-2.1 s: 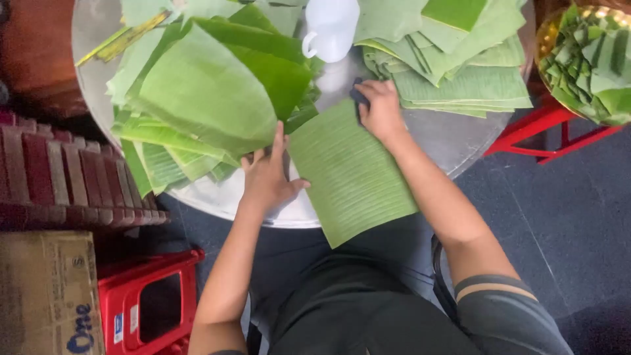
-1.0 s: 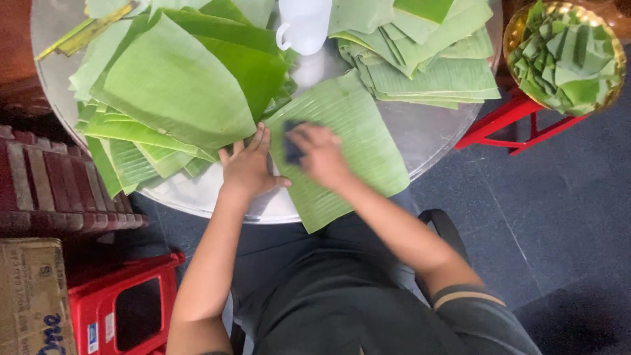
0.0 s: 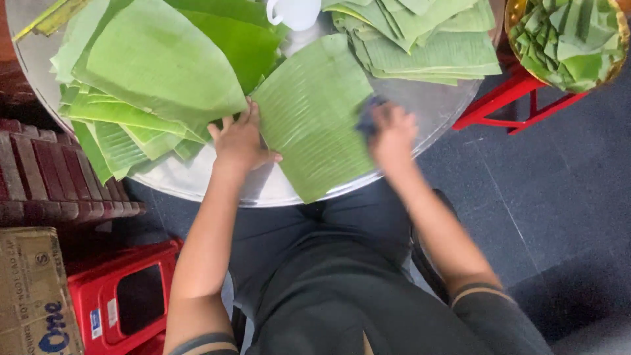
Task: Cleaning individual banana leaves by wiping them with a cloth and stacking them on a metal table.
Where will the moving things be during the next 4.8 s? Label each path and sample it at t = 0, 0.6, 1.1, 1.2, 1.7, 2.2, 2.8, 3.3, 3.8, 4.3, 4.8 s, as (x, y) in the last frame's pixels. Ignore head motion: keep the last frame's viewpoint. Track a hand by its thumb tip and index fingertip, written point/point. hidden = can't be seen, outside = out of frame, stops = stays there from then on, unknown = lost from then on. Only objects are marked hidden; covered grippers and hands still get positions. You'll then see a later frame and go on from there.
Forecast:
dark blue-grey cloth: (371, 116) (311, 134) (491, 90) (538, 88) (253, 133) (265, 146) (378, 131) (429, 118) (433, 114) (434, 126) (312, 133)
broad square banana leaf: (315, 118) (324, 123) (333, 154) (310, 141) (336, 128) (336, 131) (321, 134) (174, 64) (168, 70) stops
tapered banana leaf piece: outside outside outside outside outside outside outside outside outside outside (341, 127)
left hand: (278, 160)/(254, 106) (300, 200)/(301, 191) (242, 206)/(257, 187) (223, 128)/(214, 164) (245, 147)/(228, 119) (252, 146)/(243, 136) (257, 144)/(253, 130) (83, 68)/(52, 54) (362, 41)/(359, 11) (385, 70)/(386, 72) (264, 163)/(268, 148)
right hand: (379, 137)/(373, 115) (318, 150)/(304, 133) (494, 85)/(506, 59) (492, 95)/(508, 66) (267, 145)/(246, 131) (278, 161)/(260, 144) (387, 144)/(375, 126) (436, 129)/(435, 101) (433, 127)/(437, 102) (447, 125)/(447, 115) (321, 140)/(308, 125)

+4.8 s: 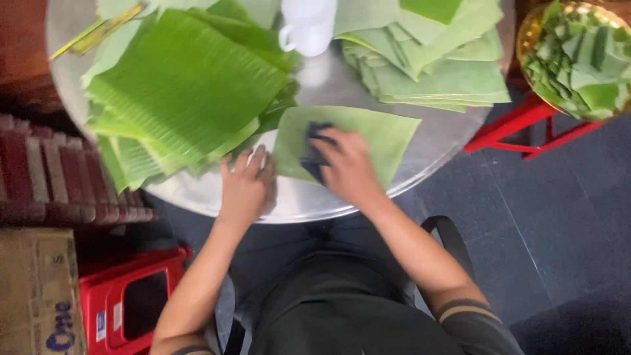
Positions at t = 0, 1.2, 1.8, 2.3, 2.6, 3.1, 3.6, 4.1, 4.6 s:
dark blue-grey cloth: (317, 150) (314, 136) (394, 114) (440, 163) (465, 171) (463, 173) (263, 152) (278, 141) (307, 166)
tapered banana leaf piece: (345, 146) (335, 140) (329, 139) (341, 145) (338, 143) (347, 111) (324, 155) (317, 154) (319, 149)
left hand: (270, 176)/(274, 162) (279, 187)/(277, 171) (279, 186)/(278, 171) (330, 194)/(325, 174) (373, 191)/(372, 194) (258, 125)/(260, 118) (263, 180)/(266, 176) stops
right hand: (325, 157)/(313, 142) (321, 143)/(321, 131) (401, 119)/(407, 108) (447, 150)/(456, 147) (477, 155)/(478, 161) (470, 155)/(472, 165) (271, 162)/(264, 152) (285, 150)/(280, 141) (307, 171)/(311, 164)

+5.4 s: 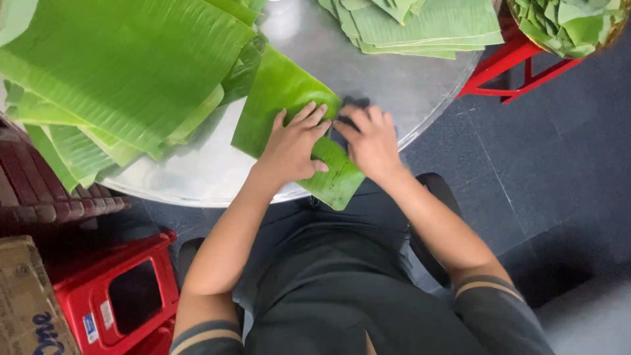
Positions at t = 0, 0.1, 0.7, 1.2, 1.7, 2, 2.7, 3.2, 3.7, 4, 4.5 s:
dark blue-grey cloth: (353, 116) (344, 132) (354, 140) (379, 117) (372, 139) (368, 170) (376, 143) (330, 128) (325, 125) (317, 135) (323, 144)
tapered banana leaf piece: (294, 123) (293, 122) (293, 120) (297, 120) (295, 121) (302, 124) (303, 85) (299, 91) (296, 87) stops
left hand: (326, 169)/(329, 124) (327, 169)/(330, 124) (327, 168)/(333, 122) (326, 169)/(337, 126) (326, 167)/(337, 124) (274, 109)/(237, 86) (265, 71)/(242, 46) (284, 128)/(287, 105) (279, 131)/(283, 104) stops
right hand: (351, 137)/(337, 126) (350, 150)/(333, 141) (344, 153)/(345, 156) (367, 126)/(351, 124) (362, 144)/(349, 138) (362, 154)/(353, 148) (373, 117)/(370, 111) (314, 102)/(311, 106) (303, 125)/(299, 127) (299, 127)/(299, 129) (302, 140)/(301, 140)

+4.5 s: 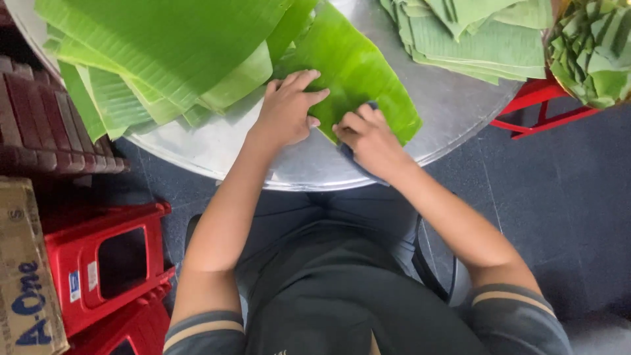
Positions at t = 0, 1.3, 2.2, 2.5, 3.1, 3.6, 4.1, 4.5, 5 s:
dark blue-grey cloth: (359, 144) (366, 154) (401, 164) (387, 167) (392, 174) (397, 166) (390, 158) (416, 108) (427, 102)
left hand: (315, 121)/(328, 94) (315, 121)/(328, 95) (347, 151)/(361, 127) (349, 153)/(360, 129) (349, 151)/(362, 128) (348, 152)/(362, 127) (355, 154)/(346, 86) (352, 150)/(321, 79) (350, 151)/(320, 78)
right hand: (340, 136)/(337, 136) (347, 148)/(343, 147) (383, 140)/(374, 148) (368, 162)/(366, 157) (374, 169)/(376, 159) (374, 185)/(375, 170) (377, 135)/(370, 125) (372, 112)/(371, 109) (379, 100)/(380, 99)

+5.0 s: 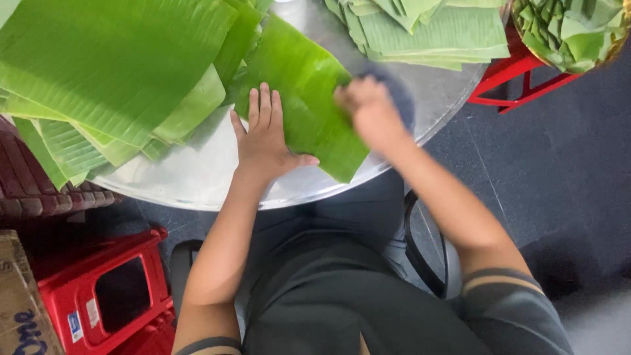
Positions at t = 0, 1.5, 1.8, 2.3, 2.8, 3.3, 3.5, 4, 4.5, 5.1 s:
dark blue-grey cloth: (390, 101) (407, 102) (401, 122) (440, 75) (444, 84) (449, 86) (454, 94) (279, 117) (279, 75) (305, 87)
tapered banana leaf piece: (301, 95) (302, 93) (304, 94) (283, 68) (107, 15) stops
oblong banana leaf piece: hidden hidden hidden outside outside outside outside (340, 149) (320, 155) (324, 140)
left hand: (318, 162)/(276, 93) (257, 116)/(229, 89) (262, 113)/(243, 92) (216, 97)/(201, 66) (281, 17)/(282, 10) outside (329, 64)/(334, 62) (241, 143)/(245, 129) (237, 145)/(239, 131) (246, 137)/(245, 130)
right hand: (342, 105)/(344, 104) (367, 165)/(357, 150) (354, 178)/(347, 167) (421, 96)/(433, 65) (429, 97)/(442, 94) (438, 95)/(446, 95) (464, 95)/(463, 100) (266, 136)/(270, 123) (286, 89)/(276, 73) (308, 107)/(297, 84)

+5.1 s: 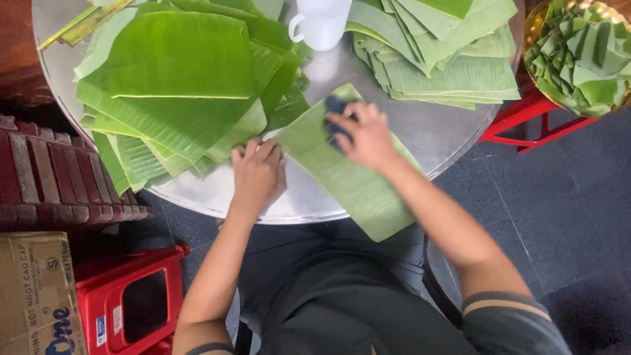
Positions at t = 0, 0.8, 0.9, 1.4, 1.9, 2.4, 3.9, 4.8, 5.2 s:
dark blue-grey cloth: (336, 118) (349, 191) (355, 198) (306, 128) (364, 109) (356, 131) (360, 136) (471, 117) (296, 108)
oblong banana leaf piece: (353, 162) (355, 147) (358, 150) (342, 148) (330, 144) (338, 131) (364, 120) (353, 147) (339, 154)
left hand: (282, 158)/(281, 152) (286, 136)/(282, 137) (292, 140)/(283, 131) (261, 115)/(260, 112) (264, 130)/(254, 118) (265, 127)/(257, 118) (370, 194)/(366, 189) (263, 114)/(270, 115) (258, 139)/(263, 136)
right hand: (338, 135)/(330, 115) (346, 213)/(331, 193) (354, 216)/(341, 201) (298, 148)/(290, 126) (356, 122)/(356, 100) (354, 144)/(356, 119) (356, 151)/(355, 128) (461, 130)/(466, 107) (296, 121)/(289, 111)

